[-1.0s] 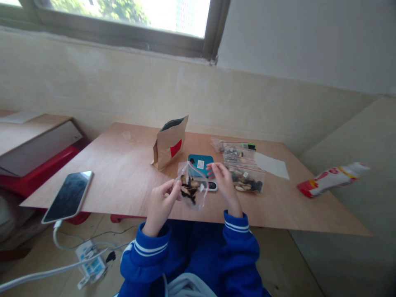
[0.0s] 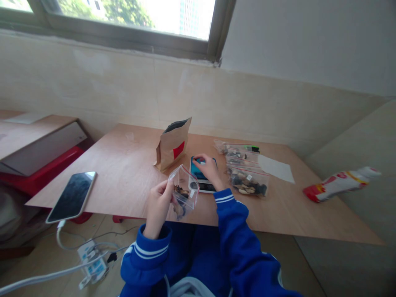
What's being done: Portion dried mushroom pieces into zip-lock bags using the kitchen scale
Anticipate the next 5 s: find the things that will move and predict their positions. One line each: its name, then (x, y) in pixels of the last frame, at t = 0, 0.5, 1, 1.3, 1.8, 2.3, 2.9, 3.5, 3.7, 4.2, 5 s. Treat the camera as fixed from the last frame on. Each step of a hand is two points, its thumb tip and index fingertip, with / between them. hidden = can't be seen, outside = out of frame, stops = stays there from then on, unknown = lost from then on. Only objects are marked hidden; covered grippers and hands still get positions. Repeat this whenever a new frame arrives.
clear zip-lock bag with red seal: (183, 193) (182, 185) (198, 179) (204, 182) (204, 213) (202, 193) (202, 192) (200, 194) (198, 196) (202, 196) (204, 198)
left hand: (174, 179)/(174, 197) (170, 175)/(171, 193) (183, 179)/(190, 191) (182, 179)/(178, 171) (183, 195)/(181, 196) (178, 183)/(176, 184) (171, 178)/(174, 182) (169, 180)/(172, 183) (169, 180)/(174, 182) (187, 186)/(186, 187) (199, 192)/(199, 192)
right hand: (195, 160)/(194, 159) (203, 179)/(200, 165) (215, 176)/(210, 176) (224, 180)/(219, 180) (226, 210)/(221, 209) (225, 185)/(222, 186) (234, 185)/(226, 187) (230, 188)/(222, 179) (219, 186)/(216, 188) (224, 186)/(223, 178) (215, 189)/(211, 190)

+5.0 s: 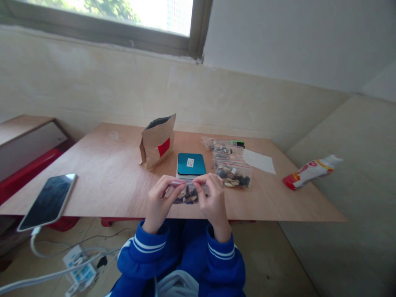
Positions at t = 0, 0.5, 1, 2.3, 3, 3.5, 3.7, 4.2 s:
clear zip-lock bag with red seal: (187, 191) (186, 194) (183, 192) (179, 191) (236, 189) (235, 186) stops
left hand: (182, 187)/(182, 186) (183, 186)/(183, 187) (175, 186)/(177, 185) (160, 176)/(162, 174) (142, 173)/(147, 174) (140, 173)/(143, 175) (136, 176)/(138, 177) (133, 177)/(136, 178)
right hand: (197, 182)/(194, 184) (191, 183)/(188, 189) (185, 185)/(184, 187) (197, 191)/(192, 187) (252, 186)/(261, 184) (226, 190)/(236, 181) stops

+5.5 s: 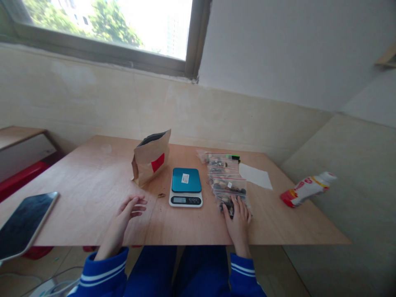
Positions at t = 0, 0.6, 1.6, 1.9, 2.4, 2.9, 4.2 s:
clear zip-lock bag with red seal: (232, 203) (181, 229) (153, 221) (155, 211) (171, 205) (158, 198) (149, 203)
left hand: (141, 197)/(142, 200) (172, 204)/(175, 221) (159, 203)/(152, 218) (157, 206)/(149, 220) (147, 205)/(159, 208) (148, 196)/(149, 188) (142, 199)/(149, 195)
right hand: (225, 206)/(231, 198) (194, 221)/(181, 232) (156, 218)/(155, 228) (173, 207)/(176, 215) (189, 188)/(188, 202) (171, 188)/(170, 184) (160, 160)/(159, 155)

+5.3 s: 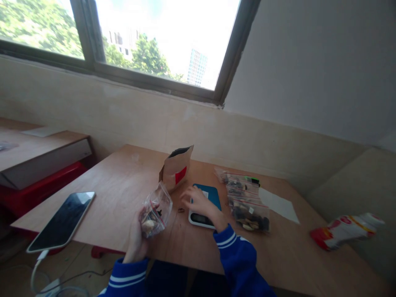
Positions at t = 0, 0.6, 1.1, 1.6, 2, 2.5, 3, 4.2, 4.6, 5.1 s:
clear zip-lock bag with red seal: (156, 212) (155, 213) (158, 214) (146, 213) (150, 213) (163, 216) (171, 217) (170, 214) (167, 210) (163, 210)
small brown mushroom slice: (181, 210) (185, 173) hidden hidden hidden hidden hidden hidden hidden hidden
handful of dried mushroom slices: hidden hidden hidden hidden hidden hidden hidden (183, 203) (182, 205) (194, 153)
handful of dried mushroom slices: hidden hidden hidden hidden hidden hidden hidden (165, 228) (160, 224) (156, 225)
left hand: (149, 209)/(155, 204) (147, 208)/(153, 204) (148, 206)/(155, 203) (137, 205)/(144, 201) (143, 204)/(149, 202) (153, 203)/(161, 202) (155, 203)/(167, 200) (156, 202)/(166, 197) (153, 203)/(162, 196) (148, 205)/(156, 197)
right hand: (184, 197)/(181, 198) (186, 172)/(186, 173) (191, 162)/(190, 153) (176, 238)/(176, 229) (182, 207)/(181, 206) (195, 162)/(192, 157) (168, 220)/(168, 204) (182, 202)/(181, 193) (184, 205)/(180, 202) (196, 152)/(193, 152)

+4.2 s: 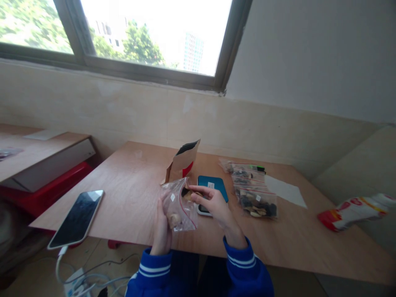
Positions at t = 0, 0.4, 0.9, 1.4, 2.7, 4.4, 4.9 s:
clear zip-lock bag with red seal: (179, 206) (175, 203) (171, 203) (172, 203) (168, 203) (186, 212) (180, 212)
handful of dried mushroom slices: (191, 196) (190, 198) (198, 145) (193, 144) hidden hidden hidden
handful of dried mushroom slices: (175, 220) (170, 217) (165, 218) (166, 218) (162, 217) (178, 219) (196, 207)
left hand: (164, 197)/(173, 190) (161, 197)/(169, 190) (157, 200)/(163, 191) (157, 199)/(166, 192) (154, 201)/(162, 191) (160, 203)/(170, 199) (162, 201)/(174, 201)
right hand: (190, 195)/(188, 186) (192, 198)/(187, 195) (200, 144)/(197, 145) (190, 143)/(194, 145) (191, 180)/(193, 176) (177, 230)/(167, 216) (194, 213)/(189, 209)

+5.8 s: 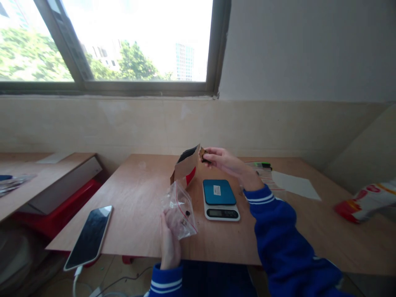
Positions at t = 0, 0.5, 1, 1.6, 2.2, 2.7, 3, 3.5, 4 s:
clear zip-lock bag with red seal: (179, 211) (174, 211) (178, 212) (174, 214) (180, 211) (187, 216) (153, 209) (153, 197) (160, 199)
zip-lock bag of dark dried pieces: (270, 199) (270, 199) (270, 199) (270, 199) (270, 199) (270, 199) (270, 199) (270, 200) (249, 199)
left hand: (165, 213)/(174, 204) (159, 213)/(167, 207) (159, 212)/(165, 207) (156, 212)/(160, 208) (162, 209)/(164, 204) unknown
right hand: (202, 158)/(199, 156) (192, 152)/(184, 145) (184, 228)/(180, 221) (196, 167)/(198, 165) (197, 196)/(196, 187) (194, 236)/(197, 213) (240, 206)/(237, 199) (258, 209)/(265, 199) (252, 207)/(242, 201)

